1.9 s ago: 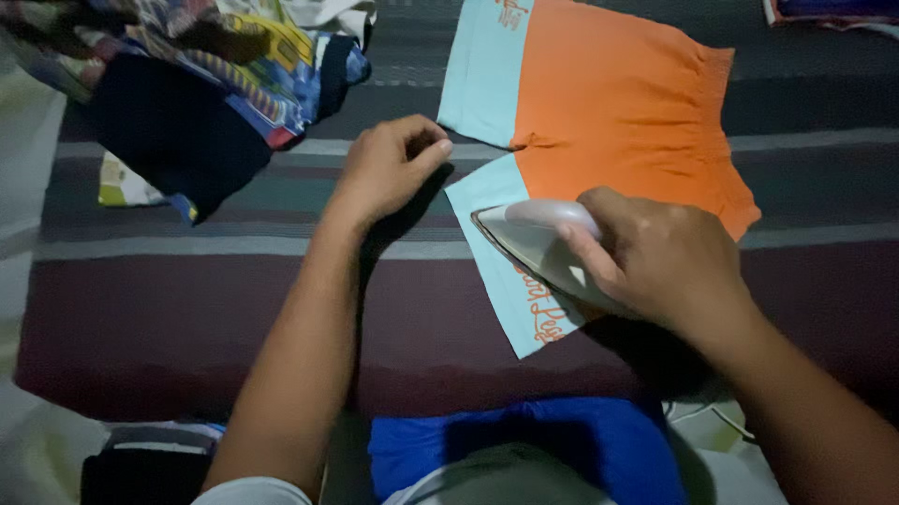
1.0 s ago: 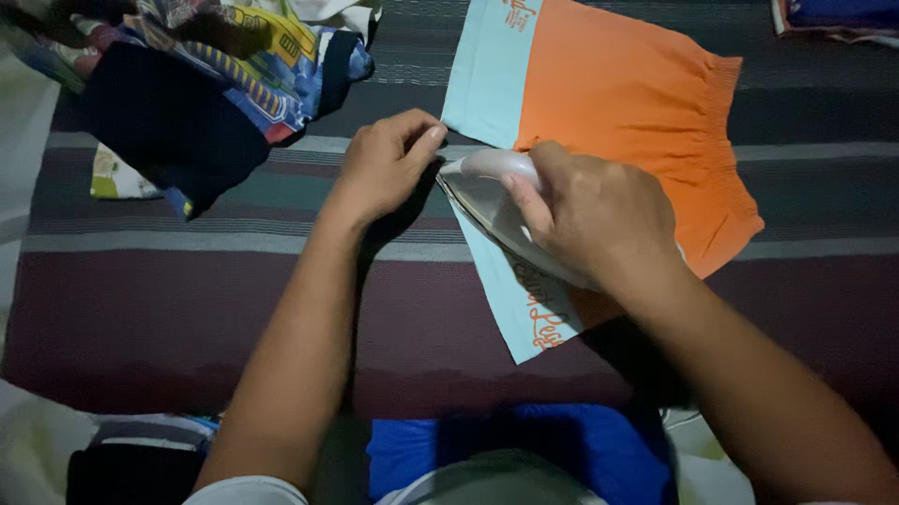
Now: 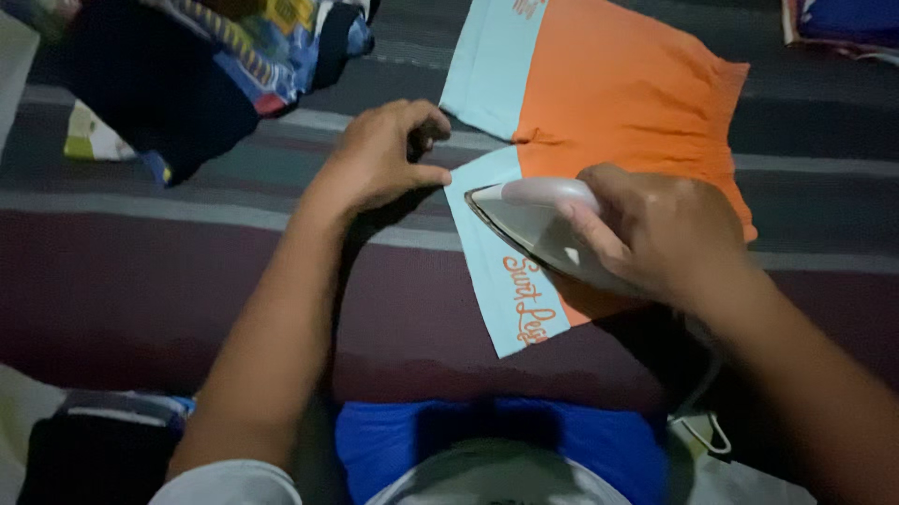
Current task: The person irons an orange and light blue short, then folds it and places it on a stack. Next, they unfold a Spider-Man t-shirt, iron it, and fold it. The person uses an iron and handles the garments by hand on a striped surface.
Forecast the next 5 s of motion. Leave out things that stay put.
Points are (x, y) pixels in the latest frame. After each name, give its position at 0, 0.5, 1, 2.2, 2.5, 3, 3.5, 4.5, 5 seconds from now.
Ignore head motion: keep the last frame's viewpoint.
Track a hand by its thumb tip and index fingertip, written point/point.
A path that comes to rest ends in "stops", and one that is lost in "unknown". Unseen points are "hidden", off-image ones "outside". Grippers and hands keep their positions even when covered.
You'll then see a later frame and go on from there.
white clothes iron: (559, 233) (578, 270) (557, 284) (526, 232) (524, 204) (535, 284) (609, 216) (717, 147) (611, 112)
left hand: (447, 182)/(439, 133) (445, 178)/(439, 125) (444, 180)/(438, 125) (430, 130)/(431, 107) (421, 118)/(432, 102) (443, 176)/(438, 112) (435, 181)/(426, 121) (524, 173)/(513, 117) (429, 113)/(415, 93)
right hand: (564, 212)/(584, 190) (585, 271)/(595, 243) (566, 302)/(562, 262) (532, 227)/(517, 198) (526, 167)/(523, 143) (533, 320)/(507, 279) (617, 194)/(618, 170) (731, 106)/(747, 78) (609, 67)/(621, 48)

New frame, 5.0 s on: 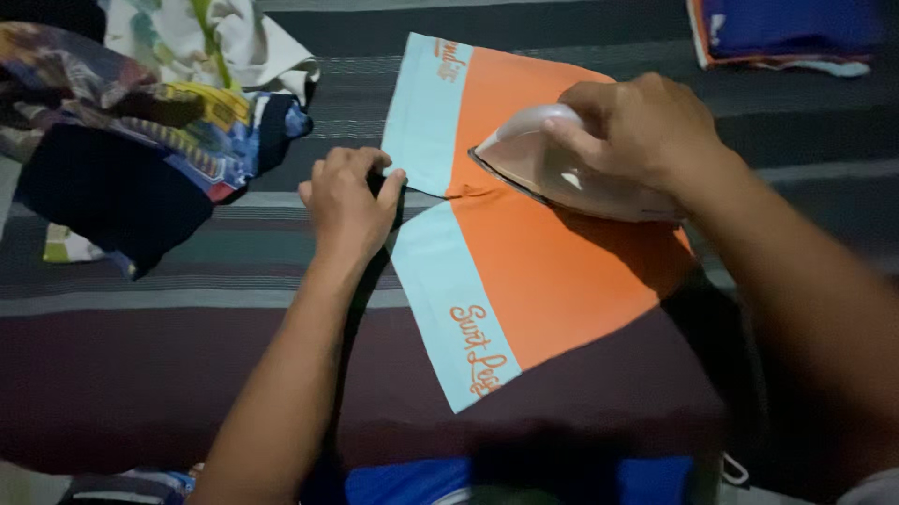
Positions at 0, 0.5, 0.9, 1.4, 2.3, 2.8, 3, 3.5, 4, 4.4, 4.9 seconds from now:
white clothes iron: (565, 164) (465, 150) (497, 156) (504, 92) (547, 66) (584, 122) (601, 92) (632, 60) (540, 159) (468, 157) (476, 141)
left hand: (399, 177)/(385, 160) (377, 174)/(344, 142) (388, 170)/(357, 146) (439, 204)/(435, 187) (429, 198)/(428, 190) (418, 198)/(421, 190) (418, 197)/(419, 190) (418, 195)/(417, 187) (374, 164)/(366, 146) (349, 162)/(346, 144) (378, 169)/(370, 158)
right hand: (556, 127)/(566, 108) (447, 128)/(466, 112) (490, 141)/(507, 120) (492, 54)/(513, 37) (551, 28)/(567, 7) (573, 87)/(595, 76) (602, 53)/(623, 44) (630, 2)/outside (531, 137)/(563, 126) (458, 138)/(492, 126) (457, 115)/(495, 104)

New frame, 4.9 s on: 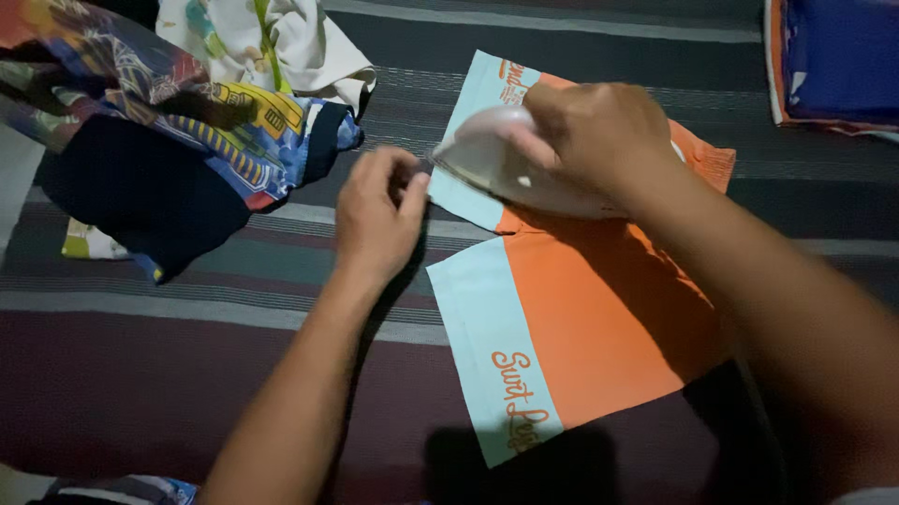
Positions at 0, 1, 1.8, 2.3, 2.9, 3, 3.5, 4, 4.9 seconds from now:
white clothes iron: (523, 160) (610, 69) (668, 183) (723, 119) (685, 237) (682, 247) (682, 269) (653, 321) (599, 356)
left hand: (420, 179)/(412, 168) (461, 214)/(458, 203) (513, 257)/(509, 202) (504, 256)/(511, 208) (487, 242)/(489, 205) (487, 240)/(491, 206) (491, 256)/(499, 201) (489, 258)/(498, 196) (470, 270)/(470, 183)
right hand: (507, 132)/(545, 124) (603, 16)/(633, 6) (648, 181)/(687, 153) (739, 76)/(768, 88) (682, 220)/(728, 210) (672, 234)/(716, 223) (685, 264)/(734, 249) (655, 350)/(693, 320) (605, 380)/(639, 351)

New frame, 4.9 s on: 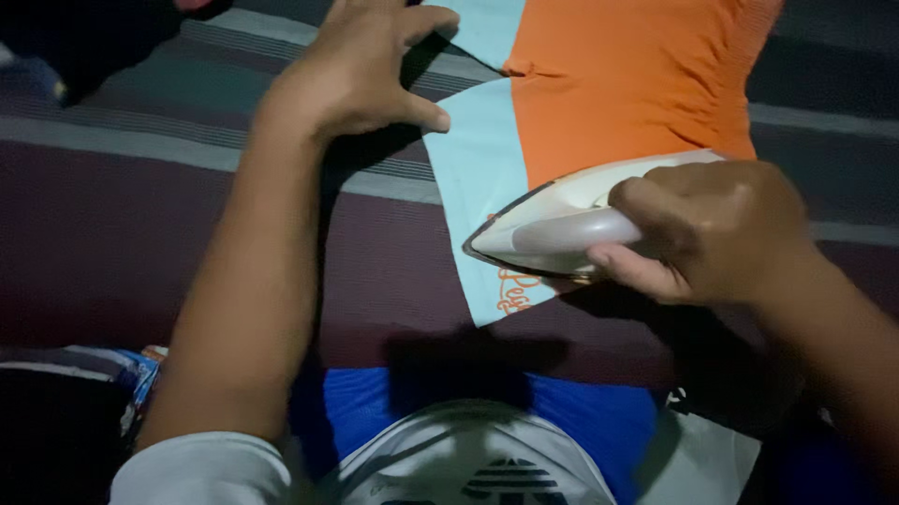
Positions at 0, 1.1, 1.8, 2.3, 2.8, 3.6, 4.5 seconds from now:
white clothes iron: (583, 222) (568, 153) (552, 157) (525, 205) (632, 177) (733, 121) (594, 24)
left hand: (441, 134)/(444, 18) (405, 3)/outside outside (401, 12)/outside (451, 132)/(446, 1) (553, 111)/(558, 42) outside
right hand: (587, 246)/(628, 215) (593, 121)/(614, 97) (569, 140)/(589, 111) (512, 223)/(536, 191) (652, 149)/(669, 140) (765, 89)/(785, 73) (586, 14)/outside

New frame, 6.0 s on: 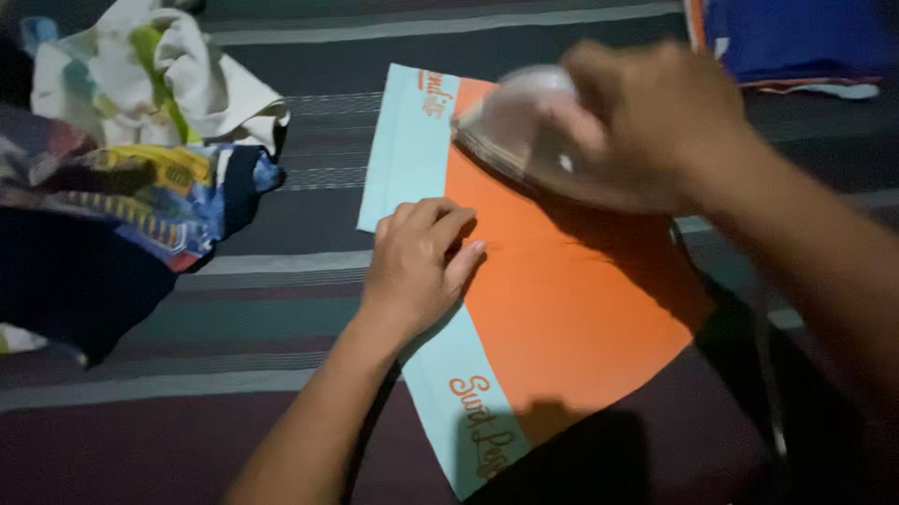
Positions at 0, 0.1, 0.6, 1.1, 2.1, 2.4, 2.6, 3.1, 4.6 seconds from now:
white clothes iron: (555, 137) (579, 186) (660, 113) (650, 131) (454, 202) (464, 126) (481, 85) (546, 70) (666, 149)
left hand: (482, 248)/(472, 218) (481, 254)/(473, 225) (477, 257)/(471, 236) (471, 260)/(459, 237) (313, 163)/(311, 154) (422, 208)/(416, 204) (430, 212)/(425, 207) (475, 242)/(463, 213) (469, 247)/(465, 230)
right hand: (560, 122)/(591, 109) (564, 173)/(597, 151) (653, 65)/(693, 53) (660, 123)/(694, 107) (433, 192)/(465, 167) (436, 92)/(467, 76) (448, 36)/(483, 21) (527, 21)/(553, 14) (659, 156)/(703, 116)

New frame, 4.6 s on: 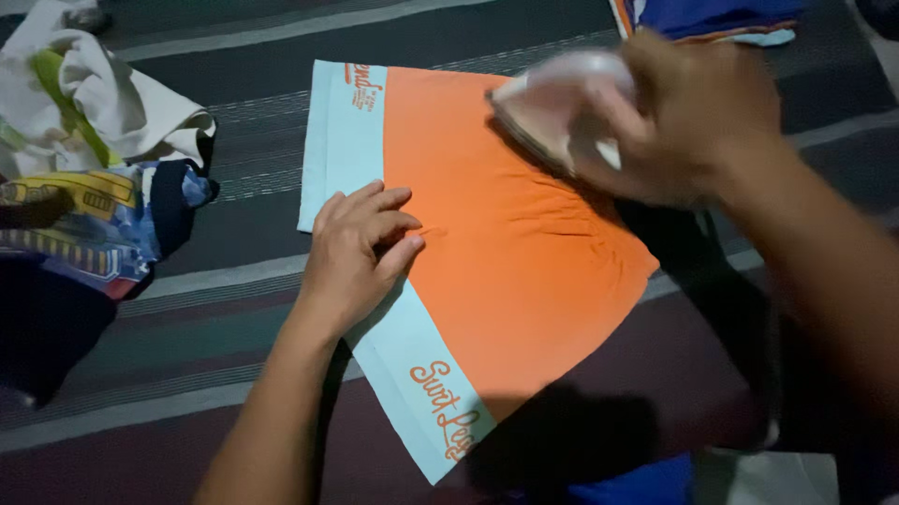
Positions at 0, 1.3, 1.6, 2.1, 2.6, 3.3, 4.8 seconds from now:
white clothes iron: (597, 121) (585, 292) (528, 355) (458, 415) (447, 293) (426, 316) (795, 168)
left hand: (416, 242)/(410, 226) (420, 227)/(410, 213) (422, 227)/(405, 218) (381, 212)/(380, 209) (277, 176)/(325, 167) (223, 182)/(310, 162) (401, 373)/(382, 358)
right hand: (591, 129)/(629, 84) (575, 333)/(595, 293) (527, 401)/(539, 358) (462, 501)/(471, 439) (444, 274)/(467, 257) (417, 303)/(443, 284) (803, 217)/(836, 208)

